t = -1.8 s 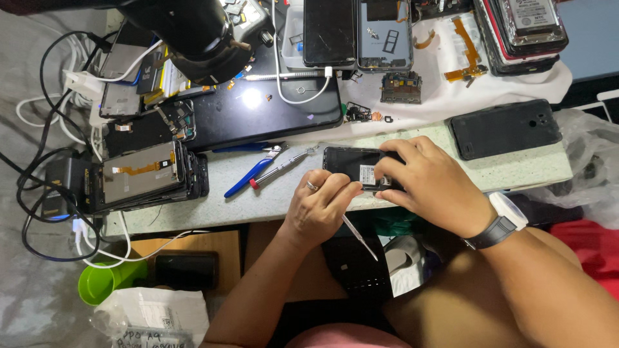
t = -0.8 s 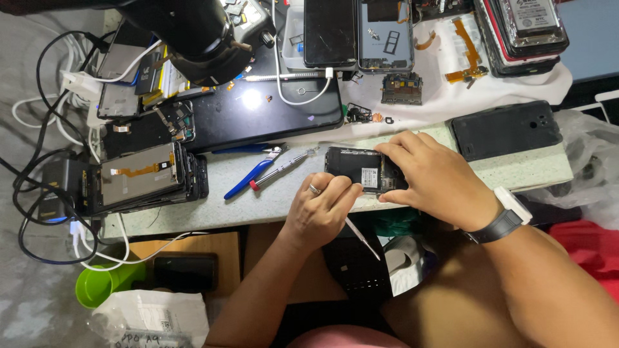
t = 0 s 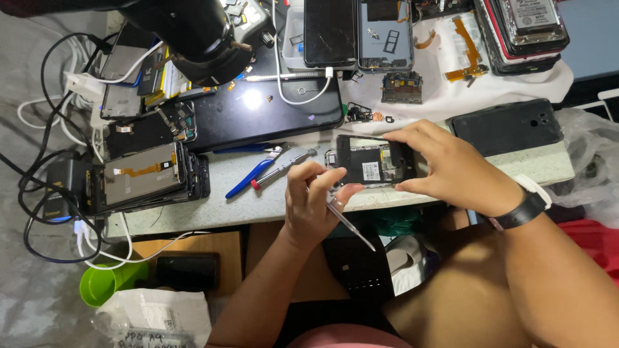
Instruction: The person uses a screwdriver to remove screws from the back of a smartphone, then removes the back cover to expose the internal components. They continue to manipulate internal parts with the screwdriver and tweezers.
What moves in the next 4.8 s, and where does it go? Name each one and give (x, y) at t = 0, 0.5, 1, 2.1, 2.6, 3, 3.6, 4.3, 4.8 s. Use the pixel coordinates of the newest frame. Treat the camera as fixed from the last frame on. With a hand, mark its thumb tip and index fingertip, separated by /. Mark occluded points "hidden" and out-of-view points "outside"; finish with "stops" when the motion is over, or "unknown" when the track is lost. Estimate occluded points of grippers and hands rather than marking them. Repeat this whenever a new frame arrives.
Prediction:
black plastic phone back frame: (376, 160) (405, 149) (469, 107) (453, 99) (393, 158) (526, 112) (529, 128) (516, 131) (504, 129)
metal tweezers: (344, 220) (353, 215) (354, 215) (357, 216) (346, 215) (352, 215) (354, 214) (355, 213) (306, 217)
left hand: (361, 190)/(339, 171) (367, 195)/(360, 182) (368, 195)/(358, 192) (369, 193)/(360, 190) (359, 181)/(348, 177) (371, 187)/(356, 177) (371, 186)/(357, 181) (370, 184)/(356, 181) (327, 176)/(326, 174)
right hand: (404, 190)/(389, 138) (412, 183)/(398, 132) (437, 168)/(420, 109) (429, 129)/(425, 111) (382, 173)/(377, 149) (545, 94)/(580, 58) (582, 126)/(590, 118) (522, 156)/(529, 149) (508, 142)/(523, 150)

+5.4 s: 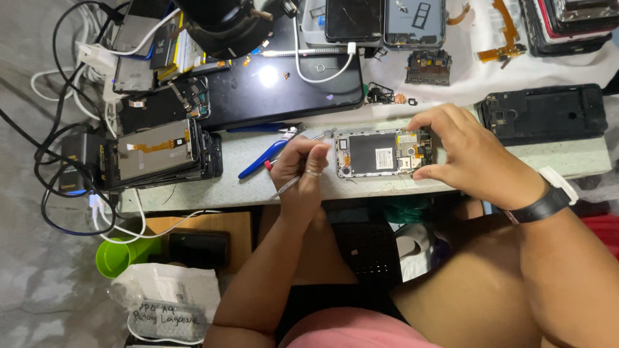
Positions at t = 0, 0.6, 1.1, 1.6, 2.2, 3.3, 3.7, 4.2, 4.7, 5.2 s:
metal tweezers: (291, 183) (292, 179) (293, 180) (303, 175) (329, 171) (328, 169) stops
left hand: (324, 148)/(324, 151) (323, 144)/(315, 144) (326, 146)/(316, 144) (332, 145)/(324, 144) (352, 146)/(345, 144) (349, 142)/(342, 142) stops
right hand: (418, 175)/(415, 126) (419, 176)/(411, 122) (417, 176)/(411, 121) (422, 171)/(415, 112) (431, 165)/(424, 100) (424, 169)/(414, 115) (425, 169)/(413, 118) (425, 168)/(418, 108) stops

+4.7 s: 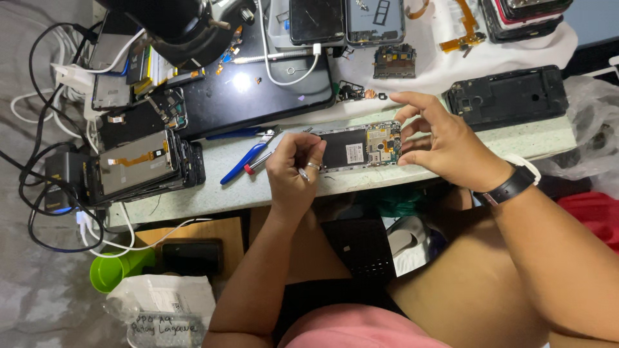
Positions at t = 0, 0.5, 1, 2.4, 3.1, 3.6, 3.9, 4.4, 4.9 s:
opened smartphone body: (354, 147) (355, 147) (356, 148) (353, 147) (340, 154) (340, 154) (340, 154) (351, 148) (356, 149)
metal tweezers: (304, 173) (304, 172) (303, 177) (311, 169) (305, 190) (412, 159) (409, 148) (405, 137) (416, 127)
red-capped precision screwdriver: (264, 159) (264, 159) (264, 159) (264, 159) (264, 159) (264, 159) (276, 148) (295, 127) (347, 90)
left hand: (324, 142)/(316, 141) (324, 141)/(316, 142) (325, 144)/(318, 144) (327, 141)/(319, 142) (325, 149)/(316, 148) (396, 185)/(389, 165) (295, 143)/(289, 142) (291, 146)/(291, 126) (352, 89)/(343, 61)
right hand: (402, 163)/(394, 98) (402, 165)/(394, 100) (403, 166)/(392, 105) (403, 165)/(382, 128) (403, 159)/(385, 111) (386, 163)/(356, 155) (419, 122)/(413, 125) (391, 174)/(395, 117) (403, 164)/(395, 123)

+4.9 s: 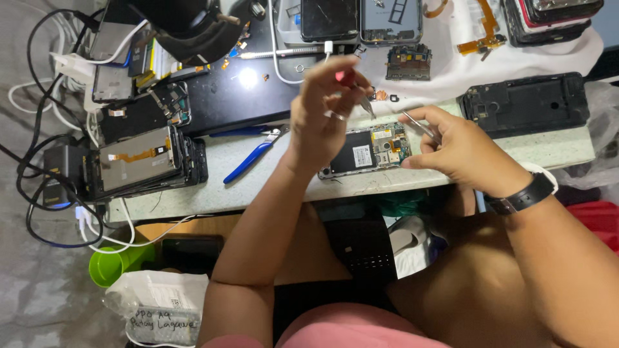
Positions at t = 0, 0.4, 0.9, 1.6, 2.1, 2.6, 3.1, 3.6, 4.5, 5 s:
opened smartphone body: (362, 151) (364, 150) (364, 151) (369, 150) (374, 149) (362, 152) (369, 143) (377, 148) (368, 147) (368, 147)
metal tweezers: (423, 129) (419, 129) (420, 130) (418, 129) (420, 128) (422, 128) (441, 108) (424, 113) (415, 117) (415, 115)
red-capped precision screwdriver: (356, 94) (375, 108) (377, 109) (383, 113) (386, 106) (390, 99) (392, 97) stops
left hand: (359, 89)/(352, 60) (380, 110)/(382, 81) (380, 107)/(383, 80) (387, 112)/(393, 85) (392, 112)/(399, 86) (394, 108)/(394, 89) (394, 105)/(400, 81) (396, 115)/(403, 81) (393, 112)/(397, 72) (398, 112)/(399, 73)
right hand: (408, 166)/(401, 124) (408, 169)/(401, 126) (407, 170)/(402, 126) (408, 170)/(400, 127) (406, 169)/(401, 125) (408, 166)/(400, 126) (416, 127)/(409, 118) (405, 131)/(395, 122) (398, 137)/(390, 124) (396, 134)/(389, 123)

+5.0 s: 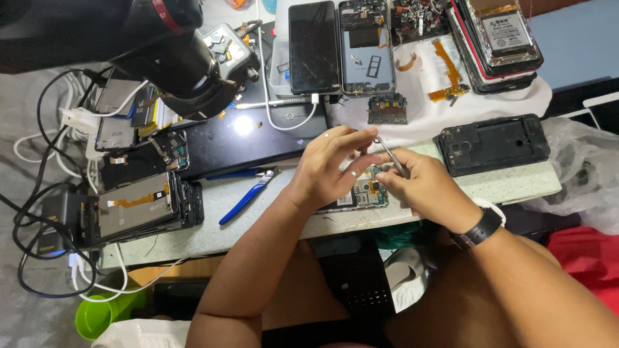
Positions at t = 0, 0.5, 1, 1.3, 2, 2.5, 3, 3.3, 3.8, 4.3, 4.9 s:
metal tweezers: (394, 159) (402, 151) (400, 149) (400, 149) (396, 154) (410, 149) (409, 144) (410, 144) (399, 171) (398, 165) (397, 163)
red-capped precision screwdriver: (365, 151) (367, 150) (367, 148) (359, 144) (354, 141) (331, 122) (340, 125) (340, 128) (334, 129) (354, 143) (359, 143)
left hand: (376, 159)/(373, 129) (369, 159)/(376, 129) (367, 157)/(375, 123) (369, 156)/(364, 118) (366, 148)/(343, 113) (339, 130)/(306, 96) (345, 134)/(318, 96) (343, 135)/(317, 99) (339, 134)/(314, 103) (360, 148)/(343, 113) (364, 149)/(352, 114)
right hand: (377, 176)/(371, 166) (385, 164)/(384, 167) (383, 167)/(380, 160) (383, 167)/(378, 161) (378, 170)/(377, 171) (386, 163)/(386, 164) (375, 162)/(380, 154) (377, 160)/(381, 153) (388, 212)/(380, 167) (385, 206)/(385, 160) (382, 204)/(384, 160)

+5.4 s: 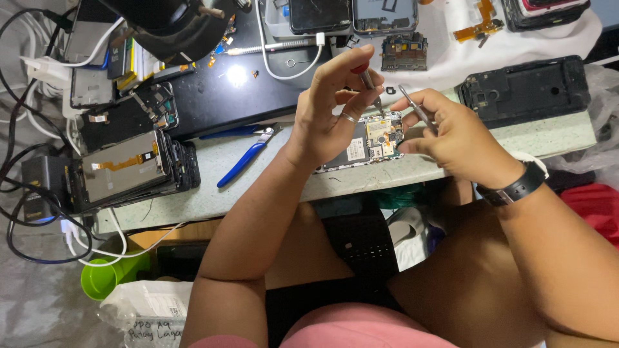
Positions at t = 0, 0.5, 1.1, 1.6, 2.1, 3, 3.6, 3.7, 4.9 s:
opened smartphone body: (358, 143) (359, 141) (359, 141) (357, 141) (359, 141) (365, 136) (374, 135) (379, 133) (389, 128)
metal tweezers: (420, 112) (420, 110) (420, 110) (420, 110) (421, 109) (429, 104) (441, 102) (449, 101) (457, 102)
red-capped precision screwdriver: (370, 87) (375, 95) (369, 96) (354, 93) (347, 89) (338, 84) (336, 85) (337, 87) (333, 98)
left hand: (375, 95)/(365, 47) (380, 104)/(371, 57) (375, 101)/(365, 60) (367, 96)/(354, 50) (359, 88)/(340, 46) (349, 80)/(329, 38) (351, 80)/(329, 40) (353, 82)/(332, 42) (340, 101)/(328, 72)
right hand: (403, 149)/(394, 111) (403, 140)/(394, 108) (404, 138)/(394, 109) (403, 138)/(394, 111) (403, 137)/(396, 110) (412, 133)/(402, 103) (421, 132)/(414, 105) (428, 130)/(421, 102) (441, 131)/(432, 101)

